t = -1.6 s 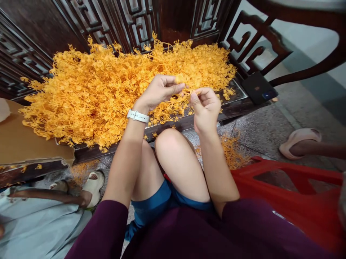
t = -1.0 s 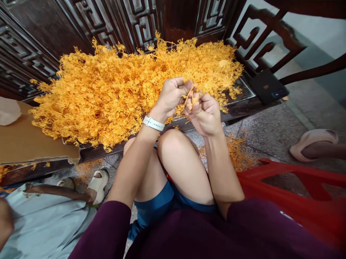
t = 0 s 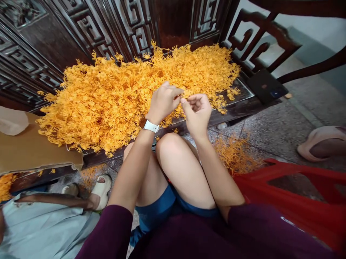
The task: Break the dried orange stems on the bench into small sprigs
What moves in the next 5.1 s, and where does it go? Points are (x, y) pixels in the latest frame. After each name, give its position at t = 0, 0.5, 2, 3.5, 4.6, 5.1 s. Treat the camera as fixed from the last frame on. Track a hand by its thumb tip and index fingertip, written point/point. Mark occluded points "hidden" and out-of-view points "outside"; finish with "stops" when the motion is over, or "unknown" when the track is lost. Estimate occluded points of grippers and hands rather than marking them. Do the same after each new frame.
dried orange branching stem: (183, 96) (181, 107) (179, 94) (184, 98) (186, 98) (167, 86)
left hand: (178, 96)/(180, 100) (195, 112)/(175, 116) (180, 98)/(170, 103) (189, 100)/(180, 108) (194, 75)/(182, 98) (156, 59)/(157, 85)
right hand: (182, 97)/(189, 98) (183, 100)/(181, 102) (178, 98)/(182, 91) (187, 94)/(188, 100) (190, 97)/(192, 103) (187, 123)/(182, 125)

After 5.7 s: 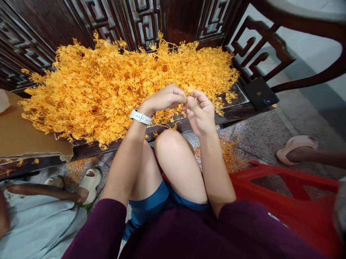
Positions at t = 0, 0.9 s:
dried orange branching stem: (187, 98) (178, 95)
left hand: (192, 97)/(175, 103) (173, 95)/(160, 95)
right hand: (191, 95)/(191, 92) (208, 88)/(190, 90)

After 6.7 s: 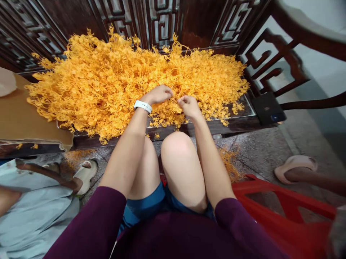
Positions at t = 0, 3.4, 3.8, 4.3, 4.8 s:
dried orange branching stem: hidden outside (193, 35) (159, 62) (160, 94)
left hand: (170, 99)/(174, 97) (175, 100)/(172, 97) (180, 58)/(177, 50) (164, 52)/(164, 60) (171, 65)/(170, 81)

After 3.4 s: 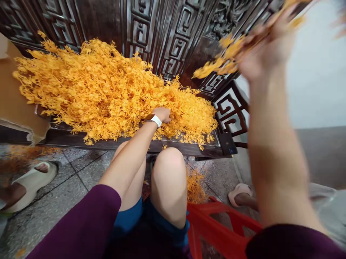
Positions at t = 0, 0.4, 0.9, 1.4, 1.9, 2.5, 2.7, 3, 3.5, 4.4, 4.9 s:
dried orange branching stem: (243, 49) (200, 85) (173, 90) (166, 112) (169, 115) (171, 113) (174, 114) (176, 114) (176, 113) (158, 106) (161, 106)
left hand: (170, 119)/(167, 116) (189, 94)/(186, 88) (178, 86)/(176, 91) (181, 96)/(176, 106) (185, 97)/(172, 112) (174, 98)/(174, 102) (177, 106)/(175, 109) (190, 106)/(174, 111) (190, 94)/(174, 102) (155, 58)/(156, 77) (164, 71)/(164, 86)
right hand: (283, 11)/(258, 39) (202, 78)/(185, 88) (170, 102)/(169, 101) (199, 106)/(187, 104) (182, 107)/(181, 106) (190, 105)/(180, 108) (190, 106)/(182, 109) (189, 106)/(180, 112) (182, 109)/(179, 115) (181, 127)/(175, 131) (199, 114)/(193, 113)

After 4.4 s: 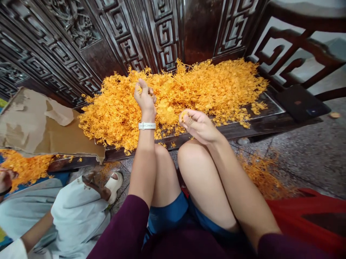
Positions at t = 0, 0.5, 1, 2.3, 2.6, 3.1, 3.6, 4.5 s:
dried orange branching stem: (161, 106) (164, 105) (179, 104) (165, 103) (169, 103) (176, 103) (188, 104) (187, 103)
left hand: (135, 70)/(148, 83) (147, 75)/(159, 85) (182, 80)/(181, 94) (160, 76)/(160, 90) (163, 76)/(165, 91) (175, 79)/(173, 94) (195, 92)/(192, 97) (187, 83)/(189, 95)
right hand: (181, 118)/(181, 124) (202, 94)/(198, 96) (209, 79)/(202, 88) (170, 143)/(170, 146) (237, 82)/(222, 87) (201, 125)/(202, 127) (215, 90)/(205, 93) (212, 131)/(208, 130)

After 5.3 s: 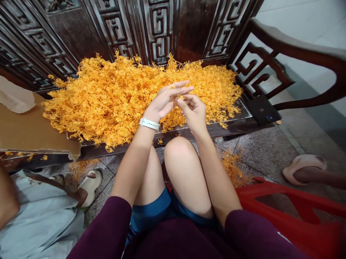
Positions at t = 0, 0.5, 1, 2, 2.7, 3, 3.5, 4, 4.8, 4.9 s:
dried orange branching stem: (181, 101) (184, 99) (173, 101) (183, 101) (178, 97) (175, 102) (182, 103) (169, 93) (173, 93) (176, 95)
left hand: (186, 87)/(190, 84) (185, 95)/(187, 85) (172, 86)/(168, 81) (183, 92)/(187, 95) (171, 75)/(168, 77) (180, 77)/(178, 79) (182, 83)/(181, 90) (164, 71)/(165, 76) (170, 78)/(169, 83) (178, 81)/(176, 87)
right hand: (179, 98)/(182, 100) (190, 96)/(191, 103) (177, 122)/(179, 126) (184, 98)/(181, 110) (196, 95)/(195, 99) (179, 103)/(178, 112) (191, 97)/(189, 106) (174, 111)/(176, 123) (181, 102)/(185, 94) (179, 103)/(181, 100)

